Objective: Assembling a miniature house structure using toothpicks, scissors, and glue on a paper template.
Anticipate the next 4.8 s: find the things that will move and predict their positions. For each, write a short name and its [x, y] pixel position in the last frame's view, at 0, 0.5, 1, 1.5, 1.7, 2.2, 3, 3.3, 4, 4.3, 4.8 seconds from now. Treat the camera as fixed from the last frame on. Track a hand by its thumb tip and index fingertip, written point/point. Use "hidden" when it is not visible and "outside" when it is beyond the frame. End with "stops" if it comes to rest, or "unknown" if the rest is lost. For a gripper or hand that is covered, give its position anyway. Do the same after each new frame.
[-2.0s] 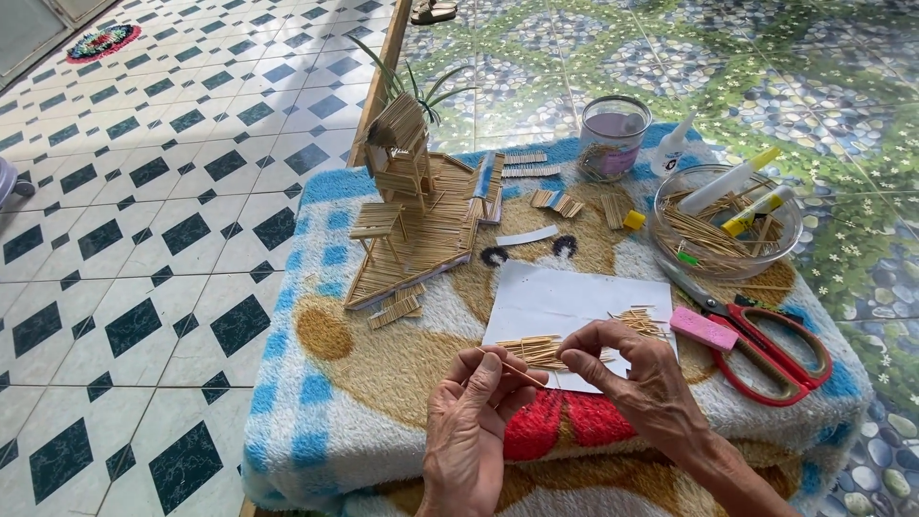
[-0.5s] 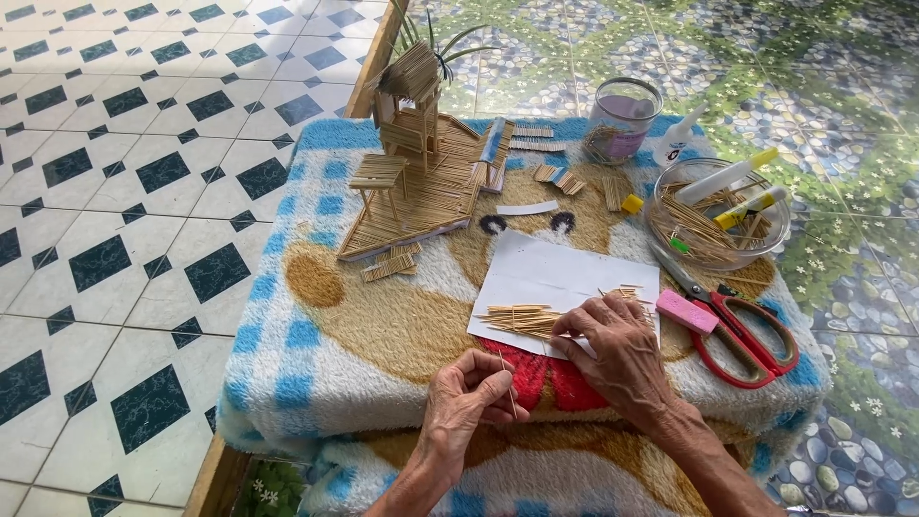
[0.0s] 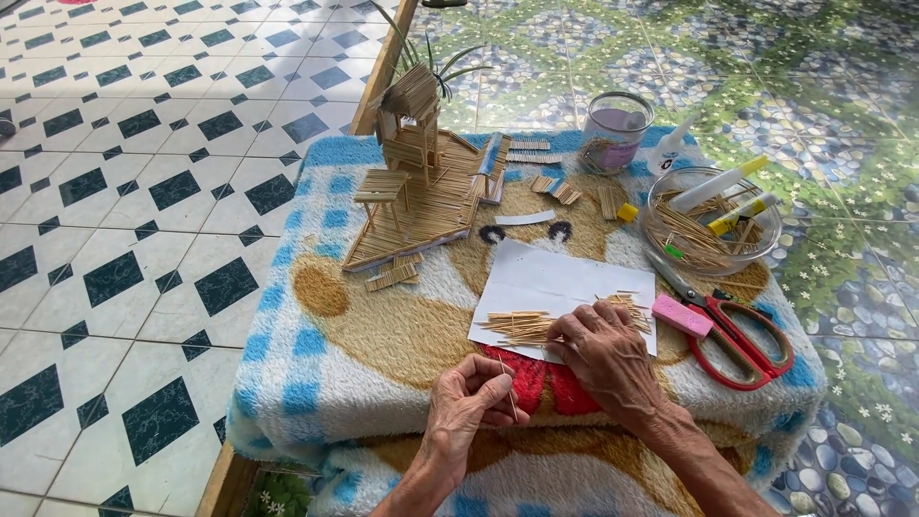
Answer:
thin wooden toothpick: [508, 391] [508, 384] [500, 371] [498, 364] [497, 363] [497, 371] [508, 339] hidden hidden hidden hidden
thin wooden toothpick: hidden hidden [522, 362] [512, 375] [510, 377] [597, 304] hidden hidden hidden hidden hidden
left hand: [511, 376]/[508, 380] [511, 370]/[510, 376] [500, 364]/[498, 366] [502, 367]/[495, 365] [504, 368]/[499, 366] [500, 369]/[498, 370] [513, 360]/[513, 361] [542, 326]/[541, 321] [520, 310]/[516, 303] [509, 309]/[507, 304] [505, 308]/[505, 306]
right hand: [547, 343]/[557, 338] [558, 336]/[562, 331] [530, 370]/[525, 360] [520, 383]/[515, 377] [515, 383]/[514, 382] [600, 306]/[599, 299] [602, 283]/[607, 289] [611, 279]/[622, 289] [624, 292]/[636, 296] [640, 286]/[643, 290] [640, 311]/[641, 312]

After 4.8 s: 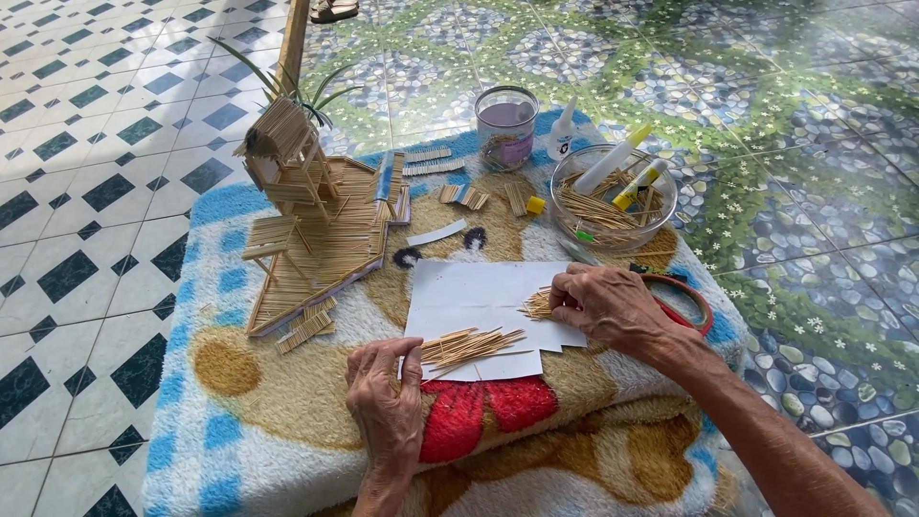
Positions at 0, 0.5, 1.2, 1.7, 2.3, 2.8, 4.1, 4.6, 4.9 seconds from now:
short wooden toothpick: hidden hidden [469, 350] [424, 361] [404, 375] hidden [449, 412] [449, 419] [448, 420]
left hand: [418, 347]/[417, 344] [417, 348]/[416, 345] [463, 362]/[459, 350] [418, 357]/[419, 359] [396, 372]/[398, 368] [406, 385]/[406, 381] [439, 411]/[446, 405] [442, 418]/[446, 413] [438, 417]/[447, 414]
right hand: [559, 311]/[560, 311] [560, 308]/[567, 312] [482, 348]/[484, 358] [480, 337]/[477, 336] [460, 338]/[465, 340] [457, 349]/[465, 349] [430, 379]/[436, 372] [428, 390]/[436, 384] [425, 393]/[433, 388]

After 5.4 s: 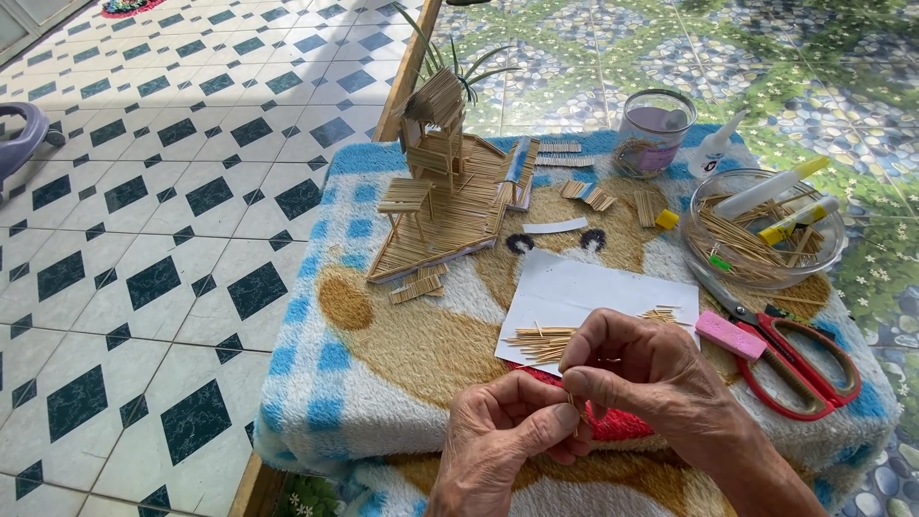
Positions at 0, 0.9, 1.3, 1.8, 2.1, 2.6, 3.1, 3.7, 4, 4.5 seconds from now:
short wooden toothpick: [577, 412] [549, 399] [529, 384] [515, 384] [536, 402] [551, 406] [557, 413] [571, 424] hidden hidden
long wooden toothpick: [579, 409] [554, 397] [537, 383] [524, 392] [546, 415] [555, 414] [560, 420] [573, 420] [573, 429] [573, 442]
left hand: [573, 408]/[574, 413] [546, 401]/[538, 402] [537, 388]/[534, 380] [512, 374]/[512, 379] [533, 390]/[532, 392] [562, 423]/[551, 422] [566, 423]/[553, 423] [573, 442]/[574, 434] [586, 465]/[578, 466] [581, 426]/[571, 432]
right hand: [567, 380]/[572, 375] [558, 399]/[571, 395] [554, 387]/[549, 388] [579, 380]/[565, 380] [560, 451]/[558, 387] [550, 474]/[534, 381] [557, 469]/[534, 377] [589, 402]/[557, 397] [596, 437]/[582, 453] [575, 412]/[561, 408]

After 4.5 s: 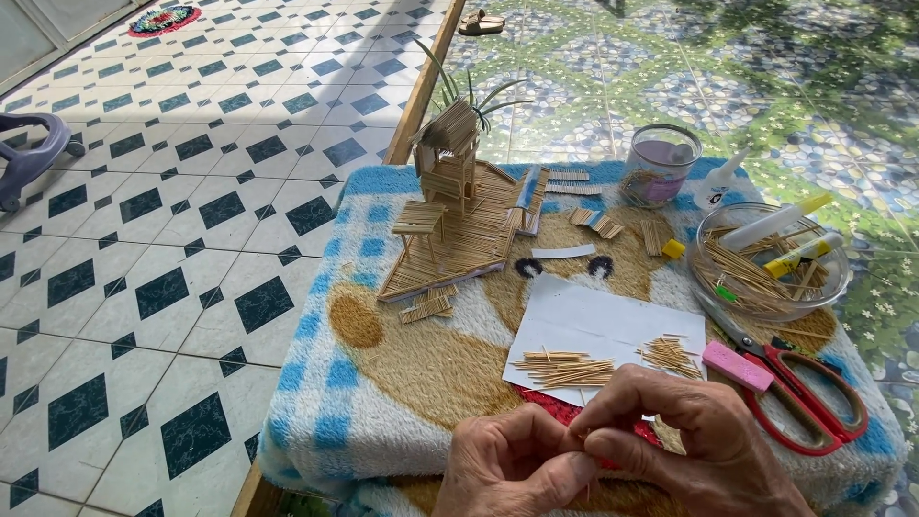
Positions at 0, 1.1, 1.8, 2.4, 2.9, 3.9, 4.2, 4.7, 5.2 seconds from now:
short wooden toothpick: hidden hidden hidden hidden hidden hidden hidden [570, 421] [520, 381]
long wooden toothpick: [589, 471] [580, 428] [605, 451] [594, 434] [592, 422] [591, 432] [590, 428] [597, 361] hidden
left hand: [596, 455]/[585, 460] [589, 457]/[580, 458] [580, 438]/[596, 466] [589, 457]/[586, 466] unknown
right hand: [592, 440]/[576, 436] [625, 466]/[572, 389] [599, 432]/[608, 447] [591, 435]/[600, 445] [587, 420]/[600, 438] [585, 432]/[602, 444] [580, 429]/[597, 445] [603, 374]/[597, 366] [562, 350]/[564, 353]

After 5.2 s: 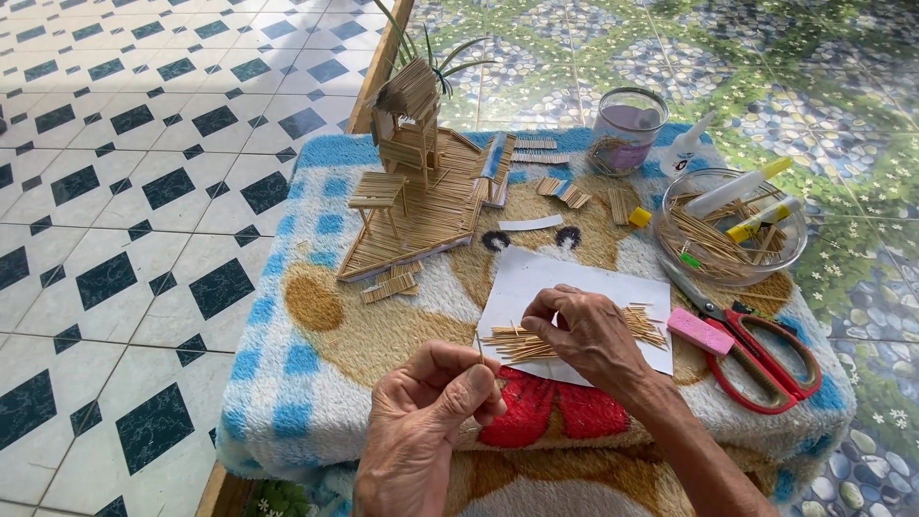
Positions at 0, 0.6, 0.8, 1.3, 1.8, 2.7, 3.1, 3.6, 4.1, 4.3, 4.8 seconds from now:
short wooden toothpick: [482, 358] [484, 360] [481, 355] [485, 358] [487, 362] [546, 405] [543, 401] [545, 404] stops
pointed wooden toothpick: hidden hidden [540, 349] [529, 355] [538, 367] [576, 402] [556, 401] [553, 405] [555, 402] [557, 401] [549, 383]
left hand: [486, 369]/[484, 369] [489, 371]/[489, 372] [488, 366]/[489, 368] [491, 366]/[490, 363] [494, 369]/[488, 366] [551, 424]/[543, 422] [548, 415]/[545, 421] [549, 419]/[552, 420] [557, 420]/[556, 420] [559, 422]/[555, 421] [552, 421]/[547, 421]
right hand: [528, 323]/[531, 325] [550, 341]/[557, 344] [555, 336]/[558, 342] [540, 374]/[538, 374] [560, 376]/[554, 369] [578, 368]/[576, 357] [555, 367]/[551, 359] [550, 369]/[550, 363] [548, 371]/[545, 363] [548, 372]/[543, 363] [558, 361]/[536, 348]

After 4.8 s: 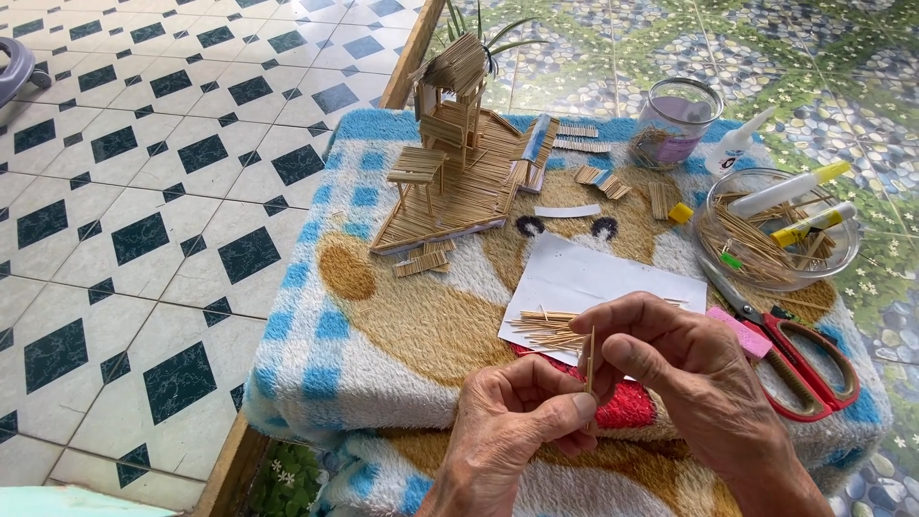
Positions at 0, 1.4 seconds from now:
right hand: [606, 343]/[580, 330] [584, 375]/[586, 382]

